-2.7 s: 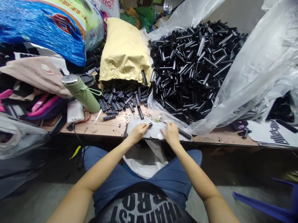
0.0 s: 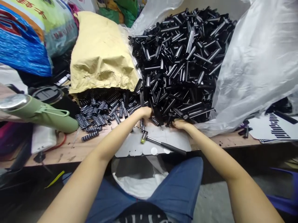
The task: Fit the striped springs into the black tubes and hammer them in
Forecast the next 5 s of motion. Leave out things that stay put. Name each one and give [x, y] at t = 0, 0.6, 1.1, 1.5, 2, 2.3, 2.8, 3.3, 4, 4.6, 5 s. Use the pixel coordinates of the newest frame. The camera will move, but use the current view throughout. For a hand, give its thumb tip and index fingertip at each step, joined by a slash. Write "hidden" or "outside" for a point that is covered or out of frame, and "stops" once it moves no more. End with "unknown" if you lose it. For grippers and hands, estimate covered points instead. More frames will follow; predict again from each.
small mallet with yellow-green tip: [163, 144] [163, 144] [163, 144] [163, 144] [163, 144] [163, 144] [163, 144] [163, 144] [164, 141] [143, 155] [154, 149]
bunch of black tubes: [163, 116] [151, 128] [151, 123] [145, 125] stops
black plastic tube: hidden hidden hidden [152, 121] [128, 131] [129, 137] [136, 147] [132, 147] [140, 142] [130, 144] [139, 144]
striped spring: hidden hidden hidden [123, 130] [124, 135] [121, 135] [123, 146] [129, 150] hidden hidden hidden
left hand: [150, 116]/[151, 116] [138, 129]/[140, 126] [140, 120]/[143, 116] [122, 123]/[123, 118] [131, 138]/[127, 138] [127, 135]/[127, 130] [123, 135]/[130, 128] [131, 135]/[134, 133] [136, 145]/[140, 139] [150, 155]/[145, 138] [140, 150]/[144, 143]
right hand: [169, 122]/[172, 123] [154, 142]/[157, 138] [159, 129]/[159, 126] [153, 119]/[153, 120] [129, 133]/[126, 130] [127, 148]/[126, 122] [132, 161]/[135, 130] [128, 162]/[128, 134] [166, 143]/[167, 141] [146, 161]/[145, 162] [156, 152]/[159, 156]

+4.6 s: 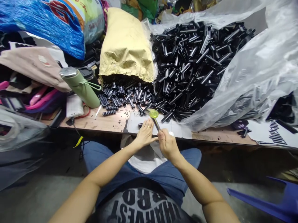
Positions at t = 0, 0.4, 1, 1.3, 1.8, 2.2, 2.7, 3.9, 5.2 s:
small mallet with yellow-green tip: [157, 126] [162, 130] [174, 125] stops
black plastic tube: [141, 125] [149, 126] hidden hidden hidden hidden hidden hidden hidden
black plastic tube: hidden hidden [153, 116] [154, 115] [147, 119] [143, 125] [142, 125] [142, 126] [153, 126]
left hand: [157, 136]/[155, 122] [150, 130]/[153, 126] [138, 106]/[139, 110] [142, 114]/[143, 115] [136, 119]/[134, 112] [128, 115]/[121, 105] [133, 107]/[126, 99] [103, 118]/[105, 119] [130, 102]/[131, 101]
right hand: [158, 132]/[156, 135] [164, 133]/[165, 137] [154, 122]/[153, 121] [152, 114]/[152, 112] [145, 116]/[146, 113] [135, 131]/[146, 115] [138, 130]/[146, 116] [138, 130]/[146, 116] [149, 132]/[154, 117]

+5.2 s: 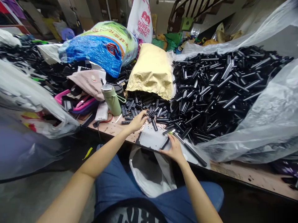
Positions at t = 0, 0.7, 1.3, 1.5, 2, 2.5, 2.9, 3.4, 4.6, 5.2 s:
small mallet with yellow-green tip: [189, 148] [189, 148] [189, 148] [189, 148] [189, 148] [184, 145] [179, 145] [156, 146] [189, 156] [189, 156]
black plastic tube: [165, 144] [164, 145] [159, 140] [156, 141] [157, 142] [160, 140] [159, 138] [161, 138] hidden hidden
striped spring: [146, 115] [149, 128] [153, 136] [153, 141] [155, 143] hidden hidden hidden hidden hidden
left hand: [147, 116]/[147, 115] [155, 131]/[151, 129] [157, 127]/[160, 125] [157, 128]/[160, 129] [159, 133]/[162, 135] [157, 143]/[163, 140] [154, 139]/[160, 137] [162, 150]/[163, 138] [163, 141]/[157, 146] [149, 111]/[149, 110]
right hand: [160, 149]/[167, 134] [158, 153]/[168, 134] [153, 154]/[162, 128] [151, 153]/[159, 127] [151, 152]/[160, 130] [183, 147]/[186, 146] [180, 154]/[180, 154] [160, 154]/[160, 156] [155, 152]/[161, 128] [154, 148]/[161, 130]

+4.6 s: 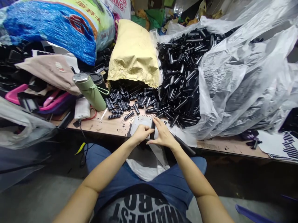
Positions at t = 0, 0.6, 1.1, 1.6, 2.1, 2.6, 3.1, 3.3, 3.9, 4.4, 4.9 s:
small mallet with yellow-green tip: [181, 141] [181, 141] [181, 141] [181, 141] [181, 141] [181, 141] [181, 141] [181, 141] [168, 132] [149, 136] [172, 132]
black plastic tube: [153, 129] [151, 128] [148, 129] [151, 128] [154, 132] [150, 129] [152, 128] [154, 128] [144, 131] [146, 145] [149, 161]
striped spring: hidden hidden [136, 96] [125, 94] [137, 116] [147, 129] hidden hidden hidden hidden hidden
left hand: [155, 130]/[149, 135] [137, 101]/[137, 100] [138, 99]/[137, 96] [133, 96]/[128, 92] [137, 106]/[141, 109] [150, 119]/[152, 117] [154, 127]/[153, 121] [152, 132]/[156, 127] [158, 138]/[158, 128] [158, 133]/[156, 122] [147, 114]/[141, 106]
right hand: [148, 141]/[152, 118] [147, 138]/[152, 119] [146, 139]/[147, 122] [149, 137]/[152, 120] [150, 143]/[156, 120] [145, 143]/[153, 116] [146, 138]/[153, 119] [159, 136]/[165, 125] [167, 137]/[166, 142] [150, 139]/[153, 141] [171, 133]/[175, 136]

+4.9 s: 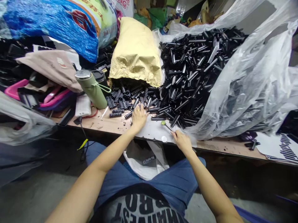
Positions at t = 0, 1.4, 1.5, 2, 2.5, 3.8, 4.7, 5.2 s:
small mallet with yellow-green tip: [172, 132] [178, 136] stops
striped spring: hidden [153, 123] [154, 123] [148, 121] [150, 121] [148, 118] [135, 119] [142, 118]
left hand: [148, 113]/[143, 105] [158, 126]/[156, 121] [157, 124]/[155, 120] [152, 122]/[151, 117] [152, 121]/[152, 116] [150, 119]/[150, 113] [139, 117]/[140, 115] [145, 117]/[145, 114]
right hand: [172, 133]/[175, 136] [142, 105]/[143, 103] [147, 107]/[149, 105] [152, 120]/[153, 116] [153, 119]/[153, 117] [153, 121]/[149, 118] [140, 116]/[139, 115] [148, 119]/[144, 114]

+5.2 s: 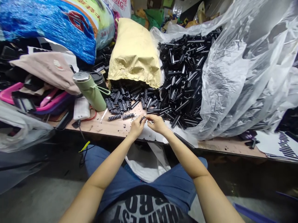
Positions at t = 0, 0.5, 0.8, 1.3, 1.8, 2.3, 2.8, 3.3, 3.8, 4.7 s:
small mallet with yellow-green tip: [179, 137] [179, 137] [179, 137] [179, 137] [179, 137] [179, 137] [171, 137] [154, 139] [173, 135] [178, 139]
striped spring: [142, 120] [134, 114] [142, 115] [148, 128] [150, 131] hidden hidden hidden hidden hidden
black plastic tube: hidden [152, 106] [149, 118] [151, 128] [152, 130] [157, 129] [155, 129] hidden hidden hidden
black plastic tube: hidden hidden hidden hidden hidden [158, 121] [158, 121] [158, 121] [161, 119] [147, 131]
left hand: [145, 119]/[146, 115] [140, 113]/[139, 110] [151, 116]/[147, 117] [150, 116]/[153, 119] [154, 118]/[155, 122] [154, 134]/[158, 128] [153, 133]/[156, 127] [158, 137]/[158, 127] [156, 123]/[157, 125] [124, 104]/[124, 104]
right hand: [148, 120]/[144, 116] [147, 106]/[146, 105] [148, 124]/[149, 105] [148, 139]/[152, 115] [149, 142]/[154, 118] [161, 136]/[166, 127] [172, 142]/[172, 146] [158, 146]/[159, 148] [176, 133]/[176, 134] [144, 138]/[149, 121]

